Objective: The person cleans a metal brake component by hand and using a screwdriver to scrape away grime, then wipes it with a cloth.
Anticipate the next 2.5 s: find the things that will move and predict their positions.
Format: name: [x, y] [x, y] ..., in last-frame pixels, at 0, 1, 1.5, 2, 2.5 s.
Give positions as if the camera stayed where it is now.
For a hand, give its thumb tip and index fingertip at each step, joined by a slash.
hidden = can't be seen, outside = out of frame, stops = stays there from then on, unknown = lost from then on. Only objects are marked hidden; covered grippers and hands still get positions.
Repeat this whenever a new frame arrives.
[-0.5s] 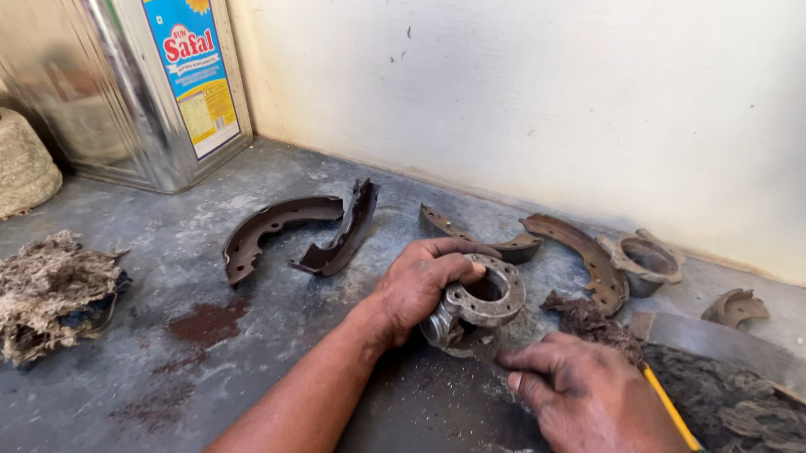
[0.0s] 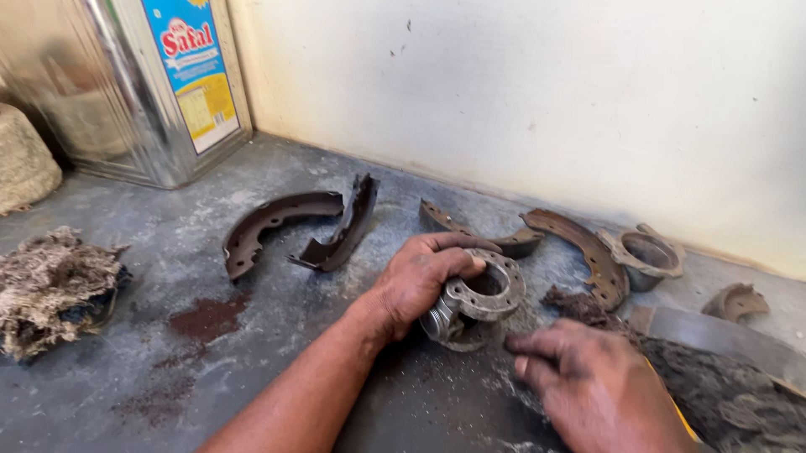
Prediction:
thin metal scraping tool: [500, 347] [492, 326] [500, 351] [502, 344] [495, 348]
left hand: [478, 261]/[493, 257] [470, 249]/[488, 240] [478, 267]/[496, 259] stops
right hand: [519, 366]/[512, 354] [515, 347]/[512, 337] [518, 363]/[516, 349] stops

